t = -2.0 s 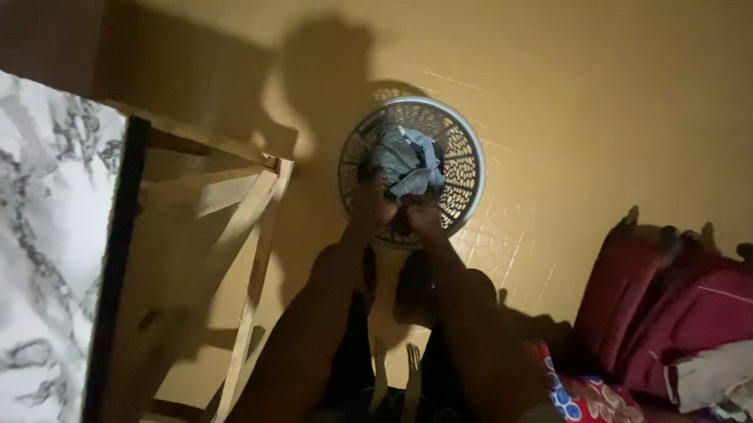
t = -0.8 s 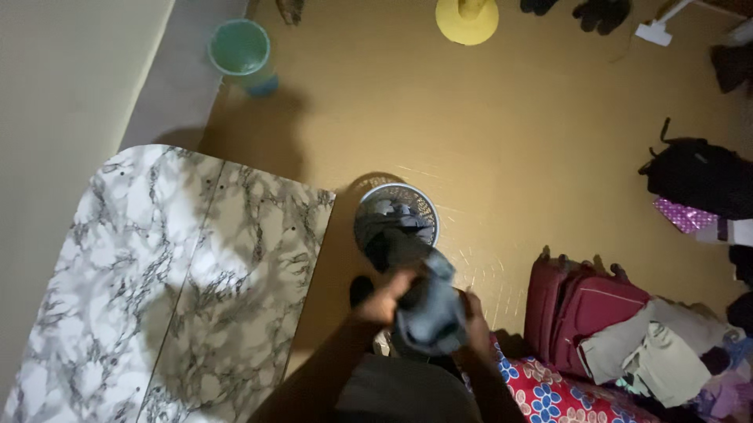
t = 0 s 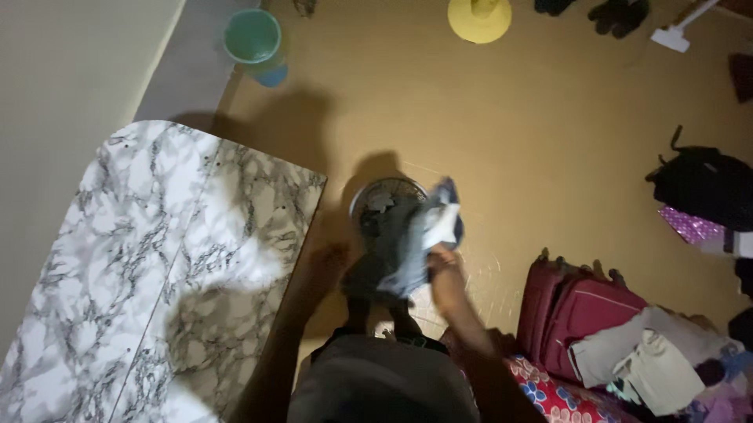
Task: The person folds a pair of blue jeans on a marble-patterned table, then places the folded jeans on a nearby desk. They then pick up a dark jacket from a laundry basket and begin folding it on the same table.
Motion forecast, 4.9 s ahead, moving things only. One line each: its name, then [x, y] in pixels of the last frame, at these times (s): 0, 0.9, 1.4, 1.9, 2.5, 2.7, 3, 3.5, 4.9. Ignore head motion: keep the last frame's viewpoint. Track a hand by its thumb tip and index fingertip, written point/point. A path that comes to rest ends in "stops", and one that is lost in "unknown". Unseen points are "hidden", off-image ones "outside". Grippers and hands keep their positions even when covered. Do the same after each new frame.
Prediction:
dark blue jeans: [409, 247] [372, 260] [342, 271] [258, 297] [28, 422] [80, 396] [101, 355] [93, 387] outside
left hand: [352, 257]/[355, 255] [337, 269]/[339, 267] [293, 310]/[307, 303] [229, 380]/[234, 374] outside outside [164, 382]/[170, 389] outside/[127, 422] outside
right hand: [422, 260]/[414, 256] [404, 281]/[396, 274] [395, 248]/[390, 237] [291, 279]/[271, 255] [47, 421]/[25, 381] [146, 317]/[155, 311] [196, 333]/[192, 309] [115, 397]/[125, 381] outside

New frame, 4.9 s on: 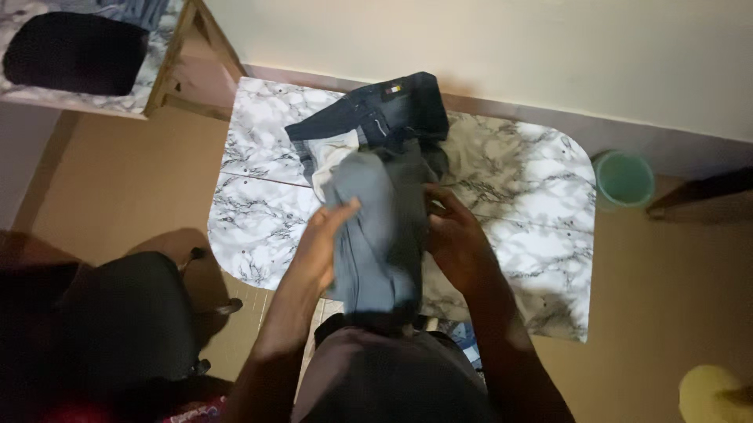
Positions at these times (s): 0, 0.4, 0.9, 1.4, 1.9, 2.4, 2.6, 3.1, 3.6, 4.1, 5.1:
dark blue jeans: [374, 200] [387, 193] [396, 193] [370, 181] [372, 186] [383, 192] [383, 197] [403, 211] [425, 209] [427, 196] [413, 207]
left hand: [355, 207]/[355, 211] [374, 233]/[372, 243] [418, 314]/[428, 296] [374, 247]/[366, 251] [313, 215]/[300, 232] [357, 224]/[360, 202] [412, 291]/[424, 274] [399, 253]/[405, 246] [397, 214]/[396, 190] [380, 198]/[379, 190] [363, 150]/[361, 139]
right hand: [429, 223]/[415, 202] [428, 286]/[426, 292] [456, 250]/[443, 238] [444, 261]/[437, 256] [441, 264]/[439, 258] [430, 258]/[422, 252] [462, 245]/[446, 243] [514, 265]/[509, 250] [535, 266]/[555, 243] [428, 274]/[444, 226] [398, 289]/[396, 274]

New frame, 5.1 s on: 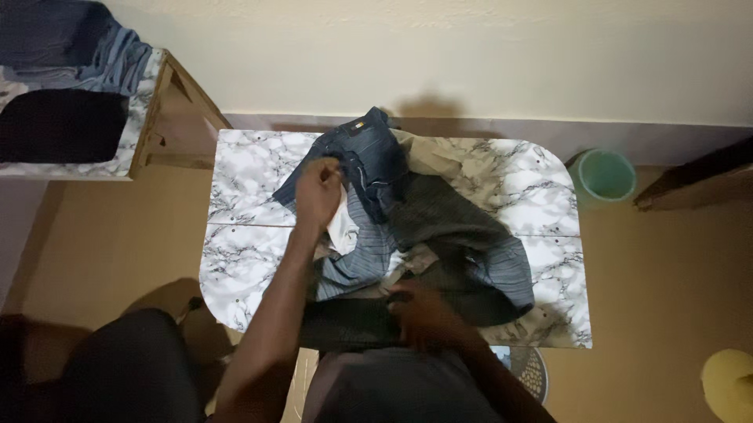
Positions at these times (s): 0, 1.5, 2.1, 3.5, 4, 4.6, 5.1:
dark blue jeans: [394, 223] [360, 221] [356, 218] [416, 233] [413, 242] [405, 222] [397, 257]
left hand: [339, 175]/[336, 165] [256, 236]/[278, 235] [284, 238]/[282, 244] [422, 277]/[423, 256] [347, 252]/[351, 211] [304, 231]/[300, 217] [310, 274]/[311, 273]
right hand: [389, 305]/[387, 290] [486, 244]/[486, 235] [408, 290]/[417, 276] [452, 279]/[457, 261] [438, 284]/[461, 259] [436, 242]/[425, 227] [445, 228]/[449, 221]

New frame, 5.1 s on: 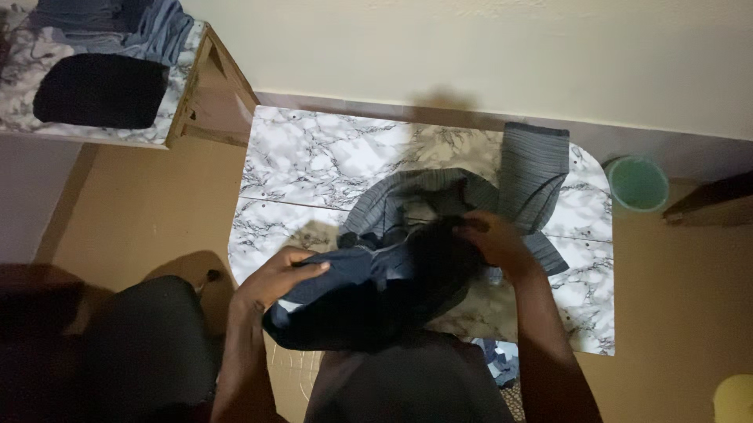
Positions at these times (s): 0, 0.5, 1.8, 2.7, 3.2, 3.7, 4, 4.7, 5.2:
dark blue jeans: [406, 258] [414, 246] [415, 248] [410, 238] [412, 236] [422, 237] [420, 241] stops
left hand: [319, 269]/[320, 269] [339, 221]/[357, 230] [344, 225]/[345, 223] [366, 275]/[371, 268] [341, 231]/[340, 242] [336, 238]/[390, 246] [350, 255]/[374, 262] [373, 258]/[368, 251] [382, 262]/[384, 260]
right hand: [457, 232]/[461, 226] [414, 266]/[413, 263] [412, 268]/[399, 253] [385, 272]/[378, 265] [399, 288]/[395, 265] [419, 275]/[426, 256] [424, 286]/[427, 278] [427, 283]/[431, 282] [423, 272]/[420, 278]

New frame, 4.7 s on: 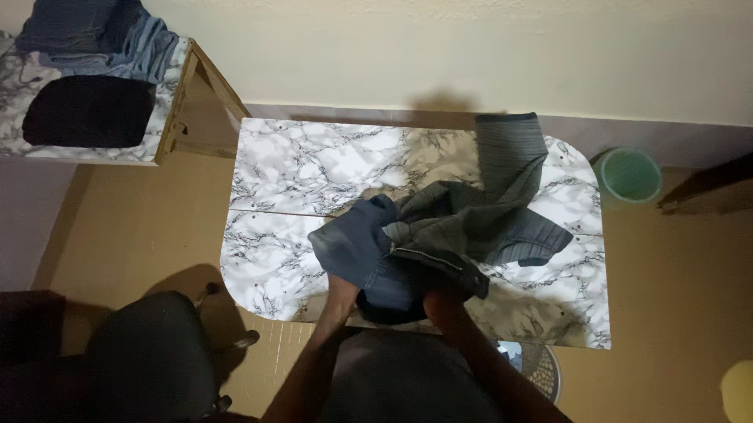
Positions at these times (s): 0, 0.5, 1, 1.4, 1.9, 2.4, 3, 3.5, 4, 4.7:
dark blue jeans: [418, 241] [419, 241] [418, 251] [414, 250] [405, 234] [399, 231] stops
left hand: [368, 257]/[363, 250] [378, 261]/[379, 258] [342, 265]/[342, 247] [327, 272]/[327, 273] [292, 229]/[286, 241] [298, 225]/[299, 218] [386, 252]/[380, 228] [361, 259]/[373, 226] [370, 254]/[369, 235] [380, 243]/[379, 241]
right hand: [423, 281]/[427, 279] [418, 271]/[415, 277] [456, 264]/[448, 273] [470, 252]/[459, 256] [476, 233]/[465, 233] [435, 242]/[438, 239] [401, 260]/[412, 251] [439, 214]/[447, 239] [415, 236]/[429, 222] [437, 236]/[432, 228]

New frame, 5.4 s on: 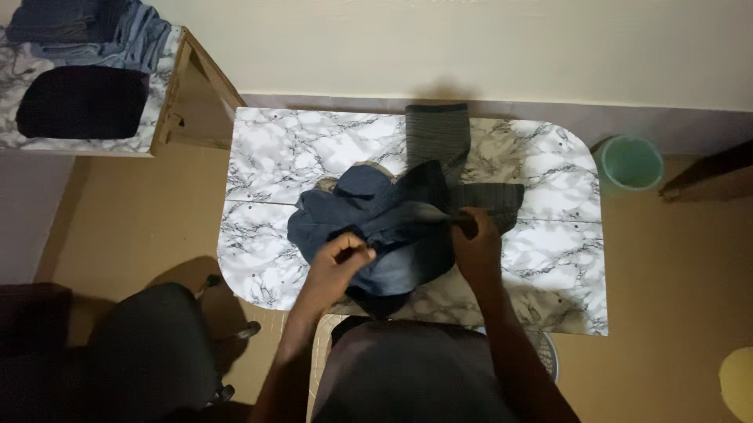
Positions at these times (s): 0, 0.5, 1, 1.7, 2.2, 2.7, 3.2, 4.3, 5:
dark blue jeans: [388, 229] [382, 218] [378, 219] [374, 222] [372, 221] [363, 213] [369, 211] [366, 216] [373, 219]
left hand: [368, 257]/[366, 254] [354, 246]/[358, 229] [357, 258]/[362, 203] [343, 226]/[343, 195] [358, 231]/[343, 190] [347, 235]/[339, 240] [325, 219]/[336, 236] [356, 250]/[348, 225] [351, 226]/[336, 251]
right hand: [452, 222]/[462, 208] [381, 249]/[381, 240] [380, 251]/[391, 236] [400, 228]/[403, 222] [409, 245]/[417, 238] [381, 251]/[388, 229] [388, 251]/[386, 237] [371, 261]/[377, 242] [420, 249]/[412, 240]

